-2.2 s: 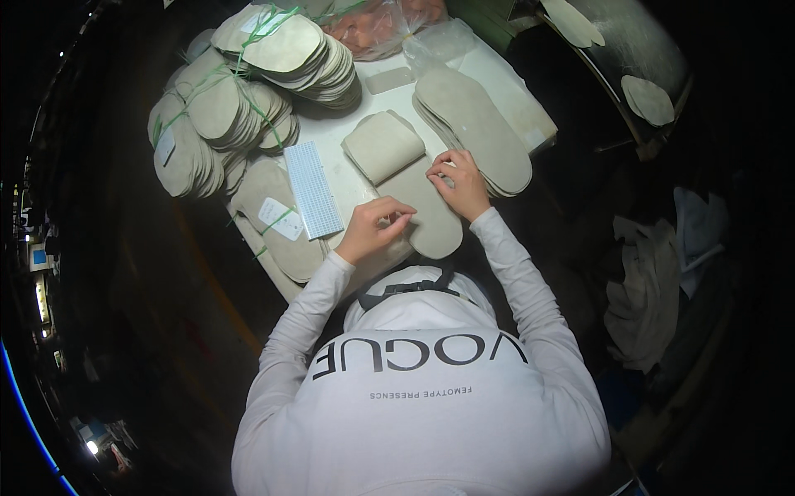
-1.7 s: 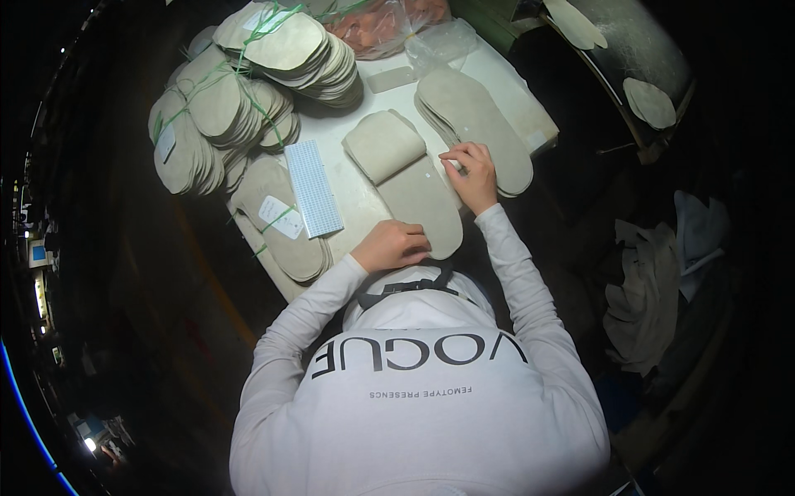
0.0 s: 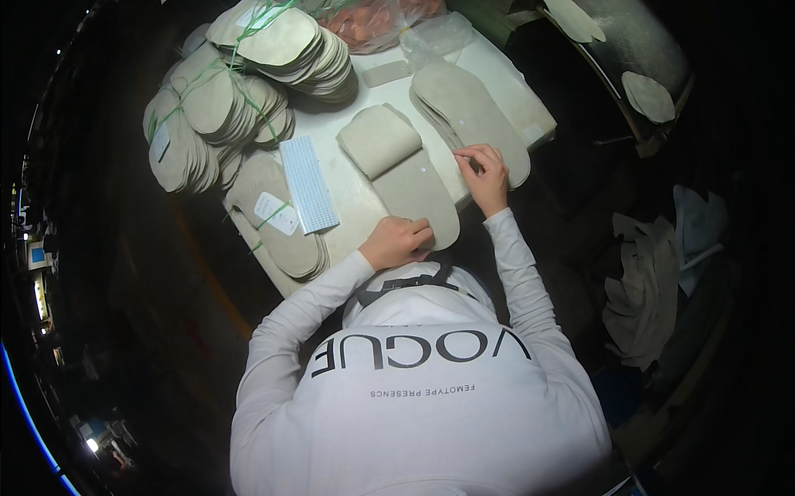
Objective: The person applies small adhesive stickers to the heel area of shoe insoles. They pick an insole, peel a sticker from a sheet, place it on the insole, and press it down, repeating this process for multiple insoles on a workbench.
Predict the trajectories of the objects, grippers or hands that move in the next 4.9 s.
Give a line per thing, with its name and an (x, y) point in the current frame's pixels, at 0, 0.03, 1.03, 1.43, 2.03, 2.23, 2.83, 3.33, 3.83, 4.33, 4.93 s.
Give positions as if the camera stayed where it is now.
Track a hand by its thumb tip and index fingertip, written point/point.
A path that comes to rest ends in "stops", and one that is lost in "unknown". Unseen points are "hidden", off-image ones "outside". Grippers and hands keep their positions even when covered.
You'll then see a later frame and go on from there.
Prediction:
left hand: (427, 249)/(421, 236) (427, 248)/(420, 235) (429, 247)/(429, 228) (374, 176)/(357, 139) (421, 238)/(422, 234) (371, 169)/(366, 151) (420, 240)/(419, 234) (409, 241)/(415, 229) (372, 174)/(370, 160) (423, 247)/(421, 231) (377, 189)/(371, 167)
right hand: (458, 155)/(457, 150) (458, 155)/(457, 150) (459, 158)/(458, 150) (427, 173)/(424, 145) (425, 157)/(418, 137) (447, 150)/(443, 133) (436, 153)/(432, 142) (397, 185)/(387, 173) (438, 151)/(436, 140) (429, 154)/(427, 145) (415, 172)/(402, 159)

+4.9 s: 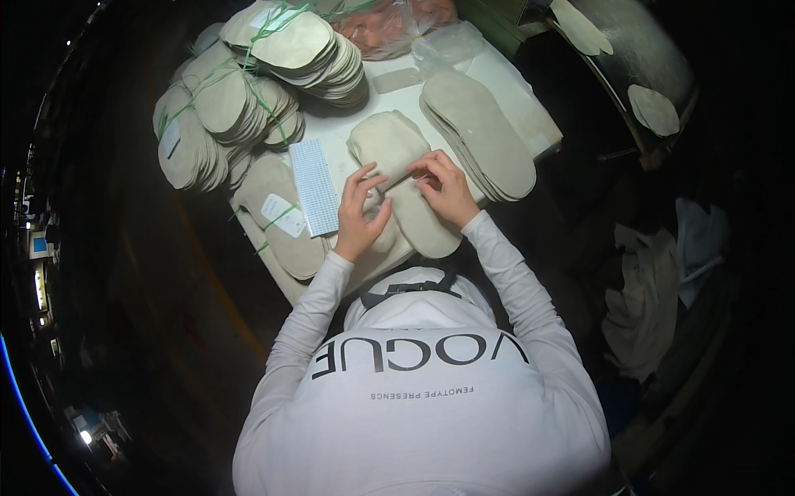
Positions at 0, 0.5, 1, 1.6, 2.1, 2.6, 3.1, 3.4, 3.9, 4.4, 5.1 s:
stack of pale grey insoles: (402, 176) (404, 177) (405, 177) (406, 178) (404, 176) (405, 180) (406, 178) (413, 184) (414, 184) (474, 108) (481, 128)
left hand: (384, 199)/(380, 178) (422, 259)/(421, 248) (427, 257)/(424, 244) (403, 189)/(404, 178) (433, 252)/(433, 240) (340, 140)/(347, 146) (368, 134)/(351, 117) (380, 195)/(386, 185) (381, 185)/(403, 201) (383, 57)/(376, 40) (289, 216)/(284, 228)
right hand: (422, 184)/(410, 171) (419, 175)/(408, 166) (449, 164)/(443, 147) (452, 161)/(450, 119) (436, 165)/(422, 131) (436, 156)/(432, 146) (461, 192)/(450, 183) (478, 188)/(454, 180) (438, 215)/(448, 165) (521, 157)/(515, 126) (497, 135)/(507, 105)

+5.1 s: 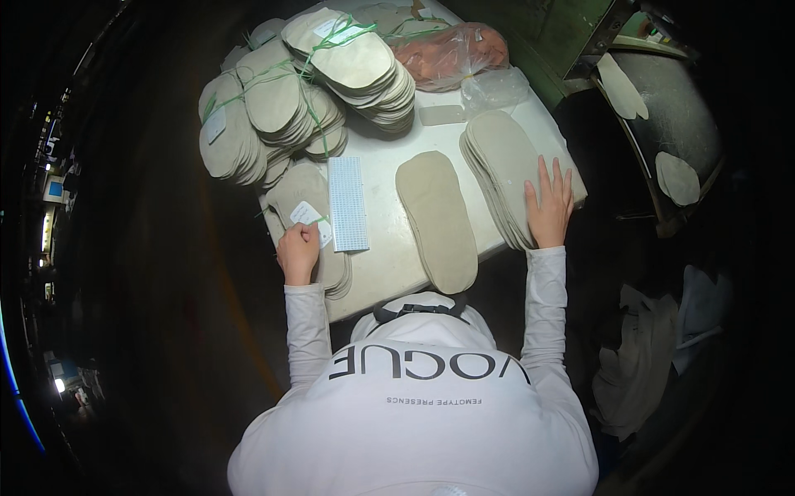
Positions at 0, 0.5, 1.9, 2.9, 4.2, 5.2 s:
blue and white sticker sheet: (348, 203) (355, 191) (402, 271) (400, 275) (355, 213) (355, 213)
narrow sticker strip: hidden hidden hidden (420, 242) hidden (469, 205)
tan insole: (437, 221) (437, 221) (437, 221) (437, 221) (434, 220) (427, 173)
left hand: (315, 225)/(308, 235) (341, 211)/(335, 207) (417, 253)/(412, 251) (417, 253)/(413, 253) (433, 284)/(433, 278) (443, 291)/(445, 279)
right hand: (527, 185)/(541, 159) (508, 199)/(517, 167) (437, 242)/(435, 235) (433, 249)/(420, 222) (430, 226)/(433, 223) (462, 211)/(460, 205)

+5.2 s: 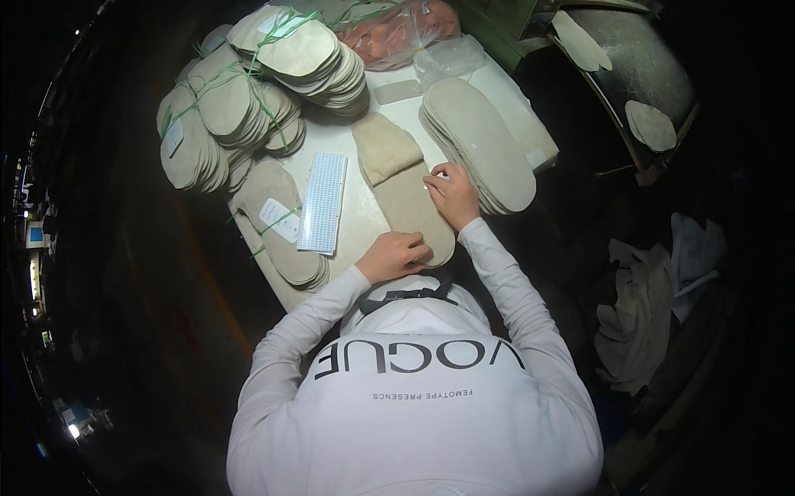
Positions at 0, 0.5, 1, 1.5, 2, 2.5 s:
narrow sticker strip: (437, 177) (441, 186) (416, 182) (464, 180) (466, 178) hidden
tan insole: (409, 202) (384, 150) (385, 152) (385, 152) (385, 152) hidden
tan insole: hidden (409, 205) (403, 207) (411, 201) (410, 195) (384, 152)
left hand: (424, 268)/(424, 255) (367, 183)/(367, 168) (414, 269)/(413, 256) (422, 250)/(419, 245) (406, 211)/(409, 211) (417, 268)/(421, 248)
right hand: (431, 185)/(428, 179) (422, 188)/(421, 168) (408, 186)/(404, 171) (452, 175)/(452, 159) (454, 176)/(453, 161) (427, 183)/(420, 171)

